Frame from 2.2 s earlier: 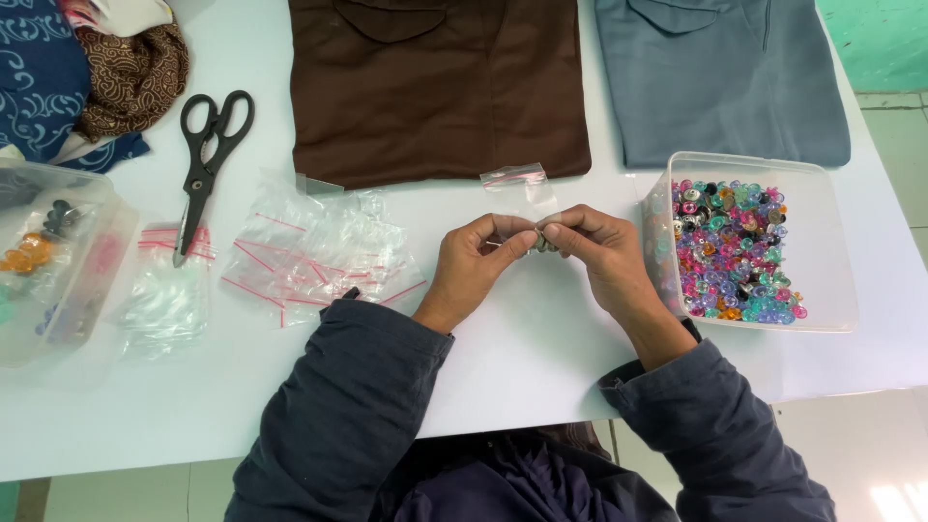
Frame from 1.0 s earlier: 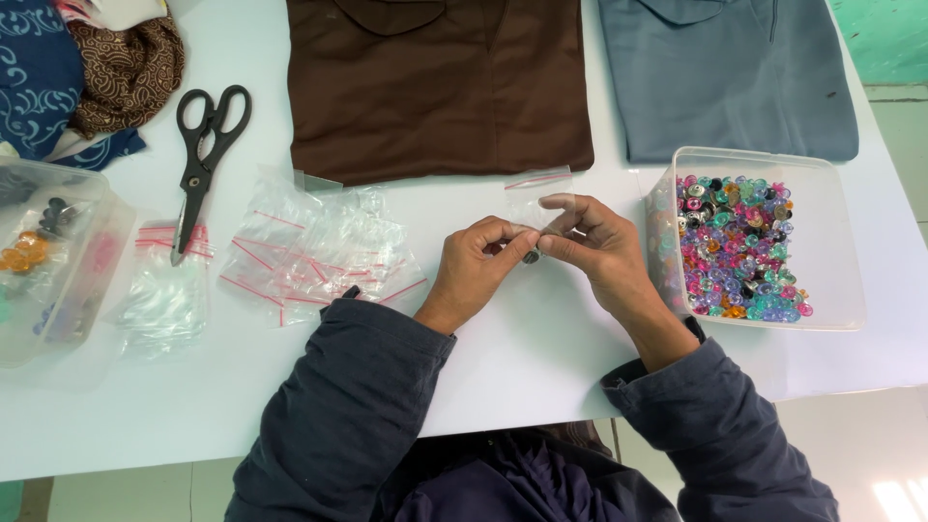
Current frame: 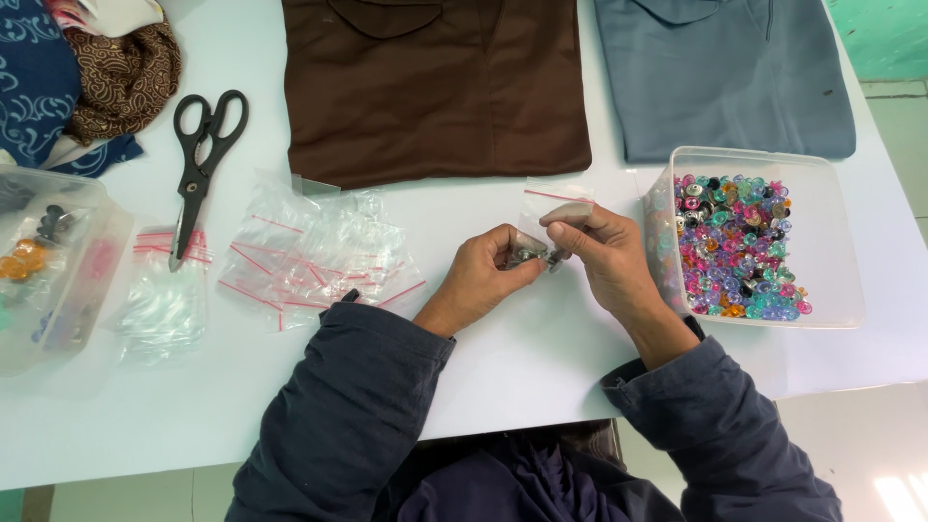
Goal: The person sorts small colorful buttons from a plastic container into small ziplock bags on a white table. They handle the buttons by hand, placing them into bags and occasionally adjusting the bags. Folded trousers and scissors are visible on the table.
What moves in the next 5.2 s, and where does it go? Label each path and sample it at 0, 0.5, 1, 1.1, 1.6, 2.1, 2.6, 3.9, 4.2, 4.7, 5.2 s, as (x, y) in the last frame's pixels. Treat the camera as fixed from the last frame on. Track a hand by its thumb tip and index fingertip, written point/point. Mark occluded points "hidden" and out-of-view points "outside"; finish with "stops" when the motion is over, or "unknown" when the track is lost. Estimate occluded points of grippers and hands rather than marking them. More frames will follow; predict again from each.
small ziplock bag of gray buttons: (547, 228) (540, 219) (539, 213) (539, 219) (535, 218) (538, 224) (552, 229) (530, 199) (534, 205) (540, 209) (556, 224)
left hand: (544, 264)/(534, 257) (552, 257)/(545, 240) (526, 227)/(537, 220) (528, 229)/(539, 221) (527, 232)/(531, 219) (529, 234)/(532, 229) (547, 252)/(547, 248) (515, 219)/(517, 217) (521, 224)/(521, 224) (525, 230)/(528, 229) (540, 243)/(539, 244)
right hand: (550, 225)/(544, 219) (545, 232)/(541, 219) (541, 231)/(542, 221) (533, 232)/(534, 224) (542, 230)/(540, 219) (549, 224)/(544, 215) (566, 214)/(557, 210) (547, 228)/(544, 216) stops

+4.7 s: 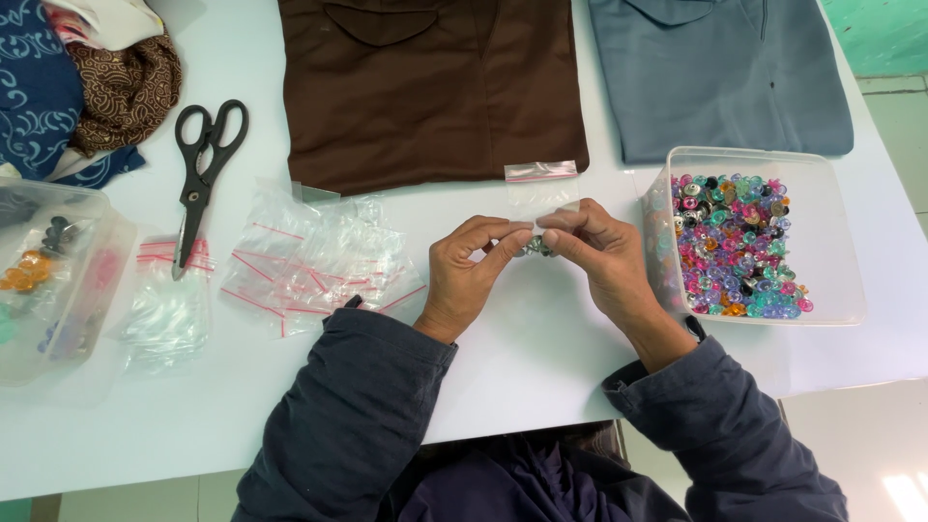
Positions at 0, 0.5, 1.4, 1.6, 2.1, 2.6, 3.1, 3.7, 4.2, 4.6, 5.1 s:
small ziplock bag of gray buttons: (541, 212) (557, 226) (567, 228) (563, 222) (561, 227) (544, 214) (537, 229) (543, 234) (535, 238) (529, 231) (539, 240)
left hand: (526, 232)/(529, 232) (541, 246)/(541, 246) (548, 249)/(547, 246) (540, 243)/(540, 237) (547, 246)/(545, 238) (536, 235)/(535, 235) (519, 219)/(519, 215) (532, 231)/(533, 224) (518, 223)/(521, 220) (515, 219)/(516, 218) (525, 230)/(526, 227)
right hand: (544, 235)/(541, 220) (546, 237)/(545, 223) (558, 221)/(560, 207) (545, 237)/(548, 216) (562, 225)/(563, 209) (535, 239)/(541, 228) (525, 251)/(530, 241) (539, 238)/(540, 229) (523, 255)/(524, 244) (532, 243)/(528, 244) (520, 267)/(518, 253)

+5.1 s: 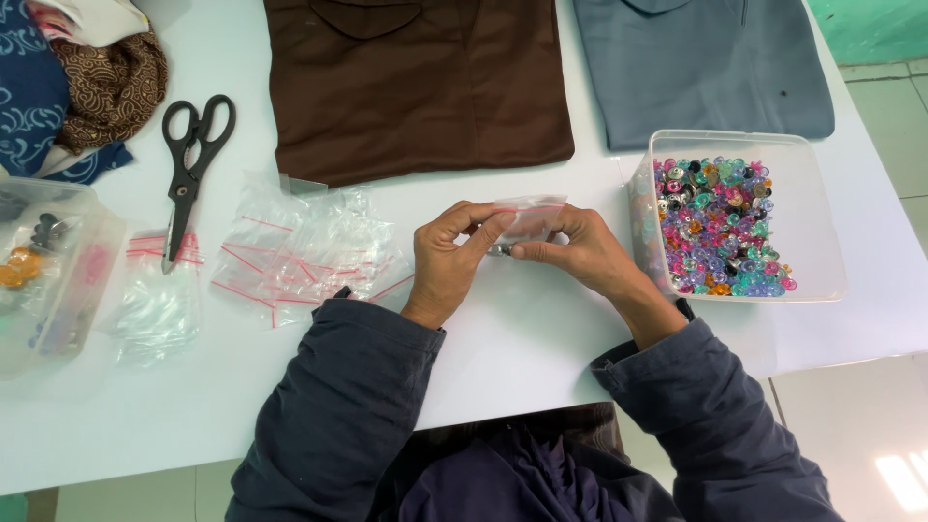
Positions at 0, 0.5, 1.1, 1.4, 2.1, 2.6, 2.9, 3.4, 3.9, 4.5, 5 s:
left hand: (509, 216)/(510, 213) (504, 213)/(505, 207) (522, 237)/(509, 188) (529, 243)/(519, 195) (520, 227)/(520, 219) (501, 210)/(501, 203) (518, 225)/(513, 214) (520, 231)/(513, 221) (528, 241)/(520, 234) (536, 240)/(529, 236) (538, 240)/(534, 239)
right hand: (505, 254)/(503, 240) (514, 242)/(513, 236) (539, 207)/(536, 207) (520, 226)/(519, 219) (538, 210)/(537, 206) (509, 246)/(506, 234) (521, 231)/(519, 218) (522, 229)/(521, 214) (528, 232)/(527, 219) stops

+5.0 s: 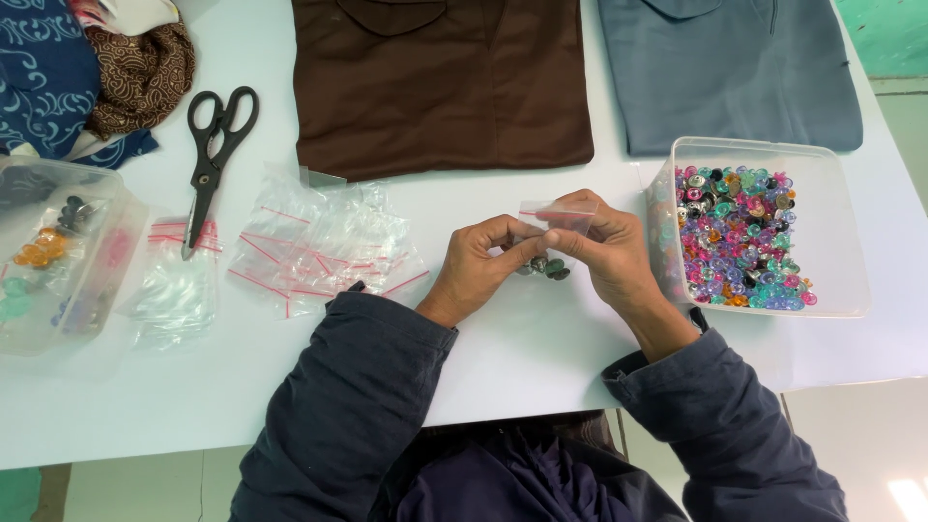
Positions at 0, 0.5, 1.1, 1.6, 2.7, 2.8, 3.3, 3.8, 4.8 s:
small ziplock bag of gray buttons: (552, 239) (550, 235) (537, 225) (531, 217) (567, 220) (569, 220) (547, 230) (534, 241) (523, 231)
left hand: (554, 240)/(550, 240) (548, 240)/(545, 234) (540, 229)/(540, 225) (534, 224)/(531, 219) (551, 243)/(553, 238) (550, 242)/(553, 237) (533, 229)/(531, 224) (536, 229)/(527, 222) (518, 211)/(515, 209)
right hand: (537, 235)/(540, 221) (566, 215)/(568, 199) (533, 235)/(537, 217) (539, 229)/(539, 211) (573, 205)/(570, 197) (573, 205)/(571, 195) (545, 229)/(544, 220) (538, 238)/(538, 231) (514, 265)/(514, 253)

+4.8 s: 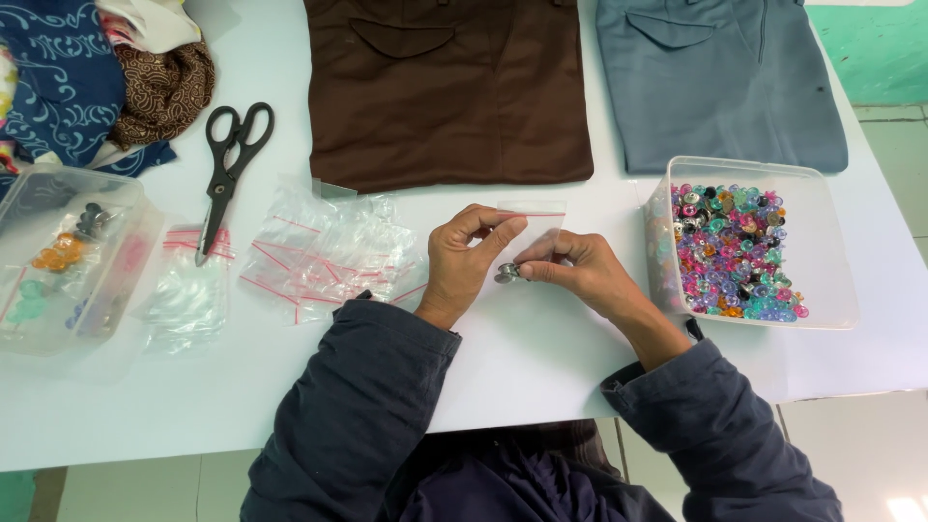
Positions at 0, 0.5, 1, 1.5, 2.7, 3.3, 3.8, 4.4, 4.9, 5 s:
small ziplock bag of gray buttons: (526, 242) (525, 240) (531, 239) (541, 254) (541, 257) (529, 234) (545, 221) (547, 227) stops
left hand: (522, 222)/(519, 221) (515, 215)/(514, 220) (519, 219)/(520, 223) (537, 232)/(536, 236) (548, 240)/(546, 243) (520, 214)/(521, 220) (540, 233)/(537, 227) (542, 233)/(538, 220) (536, 229)/(531, 230) (535, 227)/(529, 229)
right hand: (518, 275)/(517, 263) (530, 244)/(532, 270) (544, 230)/(536, 254) (540, 231)/(539, 229) (539, 229)/(538, 220) (529, 240)/(526, 235) (552, 219)/(548, 215) (547, 224)/(547, 218) (543, 220)/(541, 222) (550, 218)/(543, 224)

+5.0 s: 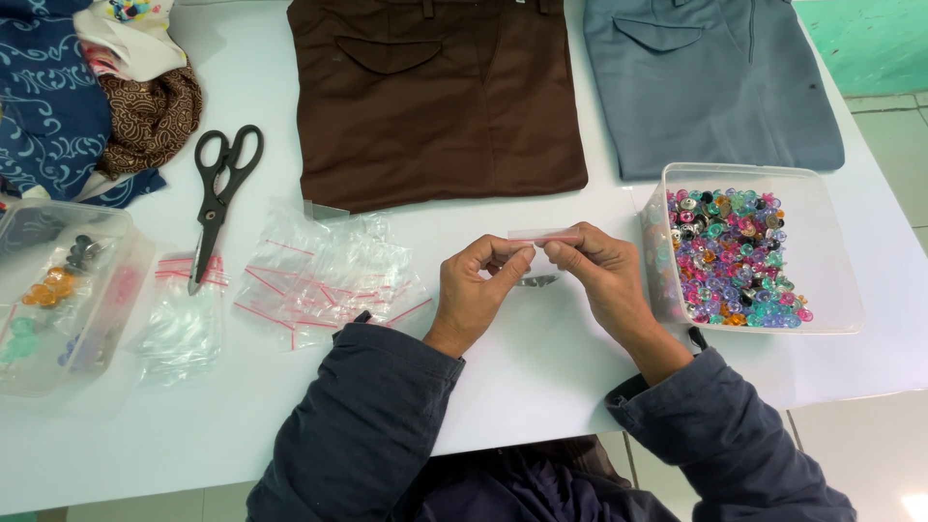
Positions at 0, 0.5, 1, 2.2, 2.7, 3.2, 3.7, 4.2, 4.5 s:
left hand: (534, 253)/(528, 254) (514, 239)/(516, 235) (515, 237)/(514, 232) (512, 238)/(514, 239) (517, 244)/(520, 245) (512, 241)/(515, 244) (512, 242)/(514, 246) (517, 242)/(515, 243) (519, 245)/(520, 243)
right hand: (549, 244)/(542, 249) (568, 232)/(562, 226) (567, 228)/(566, 224) (564, 231)/(562, 233) (566, 236)/(564, 239) (560, 241)/(558, 244) (558, 240)/(557, 244) (566, 236)/(563, 237) (564, 239)/(557, 229)

